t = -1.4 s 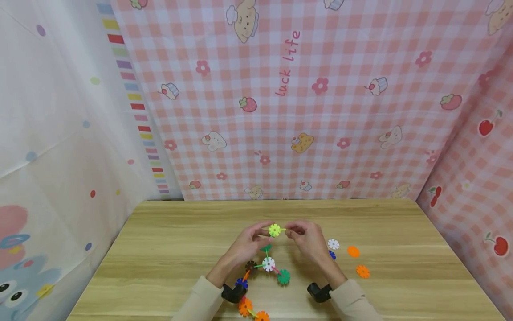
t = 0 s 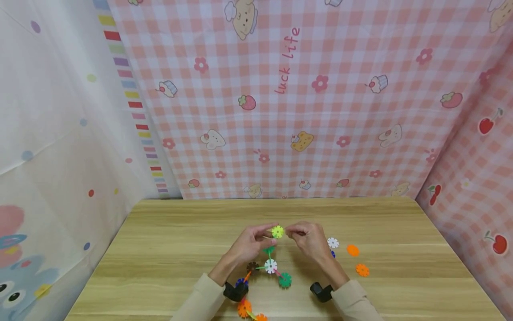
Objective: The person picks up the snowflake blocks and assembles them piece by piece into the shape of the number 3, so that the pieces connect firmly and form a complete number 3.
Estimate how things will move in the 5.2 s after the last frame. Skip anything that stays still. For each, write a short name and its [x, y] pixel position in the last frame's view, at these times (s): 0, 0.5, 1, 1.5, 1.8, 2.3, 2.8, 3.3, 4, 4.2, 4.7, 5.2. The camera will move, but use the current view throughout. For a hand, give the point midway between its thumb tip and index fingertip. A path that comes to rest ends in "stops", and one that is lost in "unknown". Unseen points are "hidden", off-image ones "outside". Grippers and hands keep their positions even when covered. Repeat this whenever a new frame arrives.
yellow snowflake block: [286, 232] [283, 228] [274, 226] [269, 225] [268, 225] [267, 227] [266, 228] [265, 227] [271, 226] [273, 225] [279, 226] [283, 228]
blue snowflake block: [333, 254] [333, 254] [333, 254] [333, 254] [329, 254] [328, 253] [329, 253] [329, 254] [312, 238] [304, 234] [292, 225] [291, 226]
left hand: [275, 229] [272, 227] [265, 226] [260, 226] [259, 226] [258, 228] [257, 228] [257, 228] [263, 225] [265, 226] [270, 227] [273, 227]
right hand: [284, 228] [292, 228] [313, 234] [325, 242] [325, 246] [322, 249] [322, 250] [324, 250] [310, 234] [303, 230] [292, 221] [291, 221]

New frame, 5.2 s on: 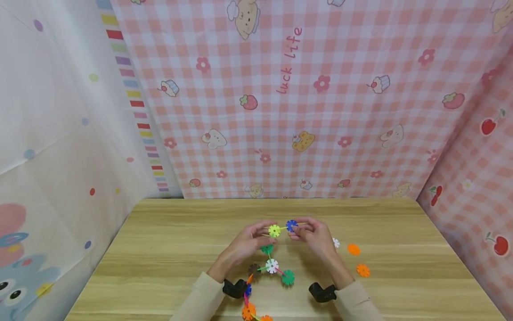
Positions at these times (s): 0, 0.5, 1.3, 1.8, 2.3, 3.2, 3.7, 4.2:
yellow snowflake block: [284, 228] [284, 228] [284, 229] [280, 228] [273, 226] [267, 227] [265, 226] hidden
blue snowflake block: [292, 226] [293, 225] [291, 228] [287, 225] [280, 223] [274, 224] stops
light green snowflake block: [311, 236] [311, 236] [311, 236] [311, 236] [311, 236] [312, 236] [307, 238] [295, 231]
right hand: [292, 221] [292, 223] [291, 225] [297, 225] [320, 231] [307, 232] [306, 236] [294, 224]

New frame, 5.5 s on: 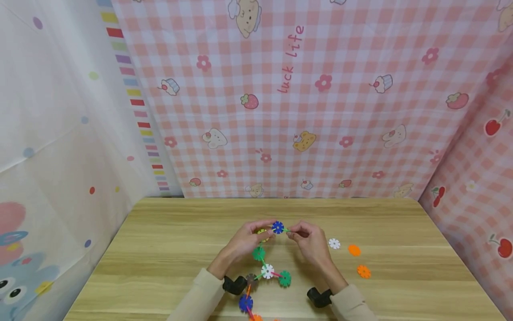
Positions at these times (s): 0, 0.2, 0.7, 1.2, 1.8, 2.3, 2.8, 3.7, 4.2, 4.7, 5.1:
white snowflake block: [334, 243] [334, 243] [334, 243] [334, 243] [334, 243] [335, 244] [335, 243] [333, 245] [309, 239] [293, 233] [290, 234]
right hand: [285, 229] [285, 230] [284, 230] [299, 232] [325, 237] [330, 240] [330, 241] [329, 241] [309, 232] [293, 228] [290, 228]

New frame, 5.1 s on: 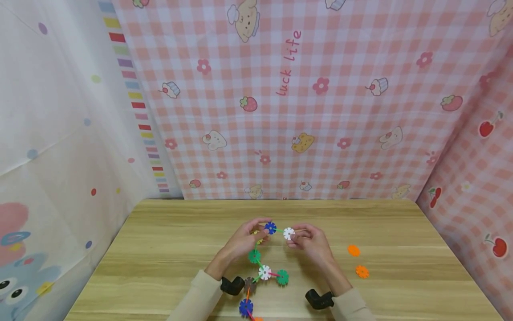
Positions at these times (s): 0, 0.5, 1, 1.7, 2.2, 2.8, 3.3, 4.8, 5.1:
blue snowflake block: [271, 227] [271, 228] [271, 228] [271, 231] [270, 230] [265, 231] [264, 233] [259, 232] [258, 233]
light green snowflake block: [280, 231] [280, 231] [279, 232] [279, 233] [278, 233] [273, 234] [272, 235] [268, 237] [268, 237]
white snowflake block: [289, 234] [288, 233] [287, 235] [286, 236] [286, 236] [280, 236] [279, 237] [275, 238] [275, 238]
orange snowflake block: [354, 251] [354, 251] [354, 251] [354, 251] [354, 251] [354, 251] [354, 251] [351, 253] [335, 252]
right hand: [289, 229] [289, 229] [288, 231] [286, 232] [286, 231] [311, 232] [342, 235] [348, 248] [334, 246]

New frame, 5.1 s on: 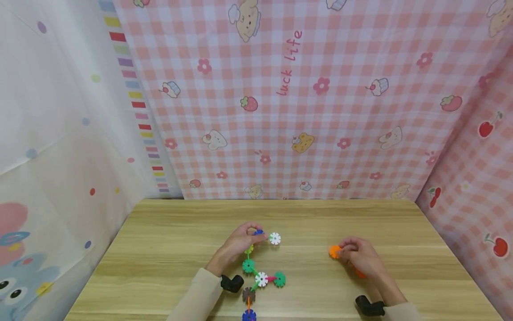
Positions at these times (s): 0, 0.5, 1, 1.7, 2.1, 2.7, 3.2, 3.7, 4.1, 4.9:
multicolored snowflake block assembly: [261, 279] [263, 278] [263, 278] [266, 278] [266, 279] [269, 278] [270, 280] [272, 281] stops
orange snowflake block: [335, 251] [303, 244] [288, 242] [282, 240] stops
right hand: [334, 246] [304, 237] [289, 239] [283, 239] [282, 240] [281, 242] [281, 243] [282, 243] [283, 242] [283, 237]

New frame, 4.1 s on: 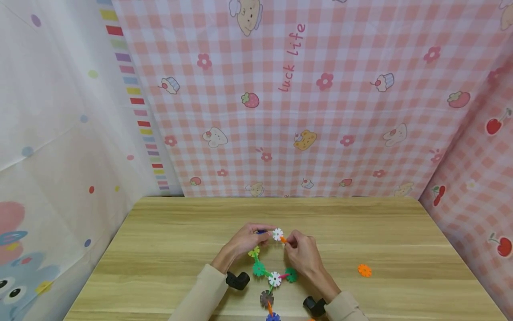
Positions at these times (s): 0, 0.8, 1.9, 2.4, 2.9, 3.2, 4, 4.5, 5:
orange snowflake block: [365, 270] [365, 270] [365, 270] [365, 270] [365, 270] [364, 268] [314, 248] [296, 240] [293, 240]
right hand: [284, 241] [284, 236] [349, 241] [359, 258] [357, 266] [358, 265] [314, 240] [297, 235] [294, 234]

